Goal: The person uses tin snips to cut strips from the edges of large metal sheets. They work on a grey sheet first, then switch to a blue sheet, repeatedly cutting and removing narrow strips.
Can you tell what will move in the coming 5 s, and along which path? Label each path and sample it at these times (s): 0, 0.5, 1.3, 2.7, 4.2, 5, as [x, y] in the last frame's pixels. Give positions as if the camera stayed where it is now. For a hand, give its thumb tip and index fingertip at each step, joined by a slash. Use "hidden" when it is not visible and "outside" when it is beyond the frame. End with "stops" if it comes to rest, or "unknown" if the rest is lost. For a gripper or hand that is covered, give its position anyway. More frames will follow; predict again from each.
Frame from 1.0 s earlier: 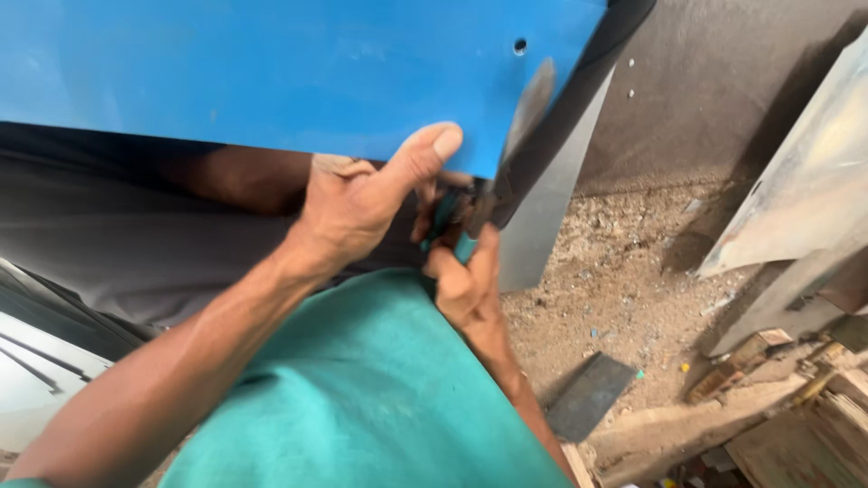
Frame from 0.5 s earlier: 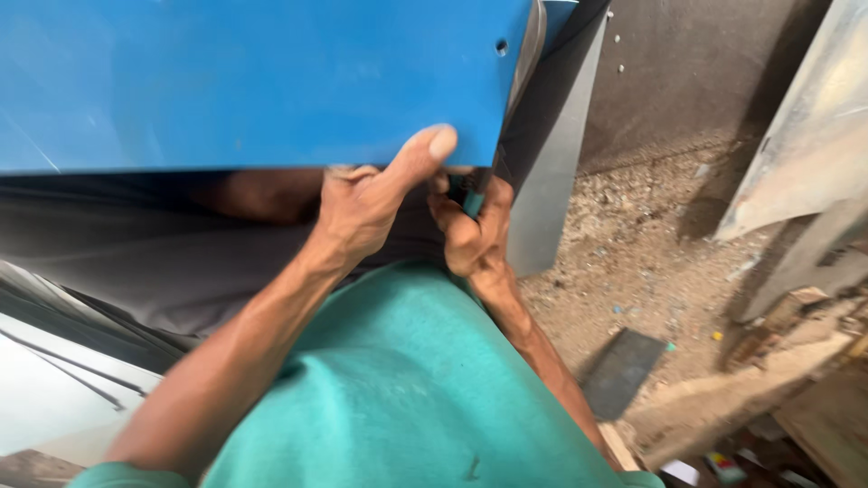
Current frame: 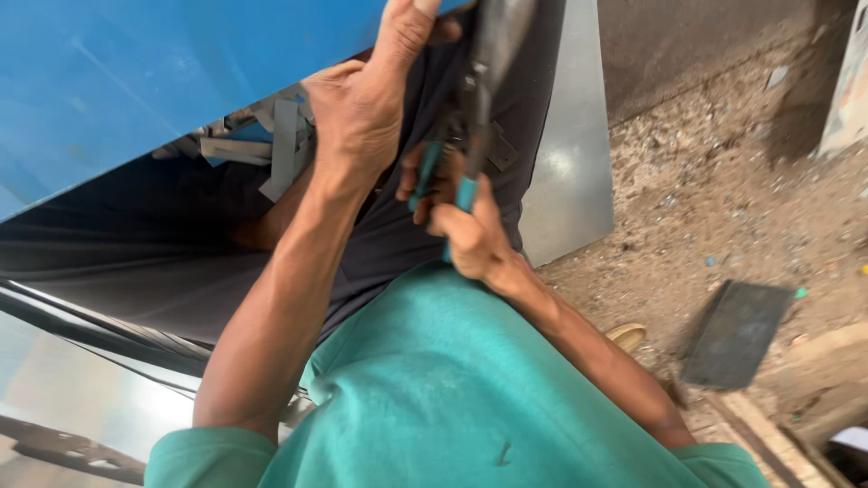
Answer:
large blue metal sheet: [142, 70] [125, 61] [276, 163] [206, 166] [17, 158] [302, 39]
tin snips with teal handles: [469, 115] [455, 112] [455, 136] [484, 164] [482, 148] [506, 133]
narrow blue metal strip: hidden hidden [332, 123] [372, 76] hidden [407, 160]
left hand: [419, 22]/outside [425, 11]/[437, 2] [317, 209]/[247, 173] [268, 173]/[271, 161] outside/[476, 1] [111, 123]/[137, 126]
right hand: [443, 223]/[415, 175] [421, 206]/[402, 190] [540, 203]/[491, 167] [516, 256]/[499, 234] [490, 229]/[474, 222] [507, 213]/[489, 206]

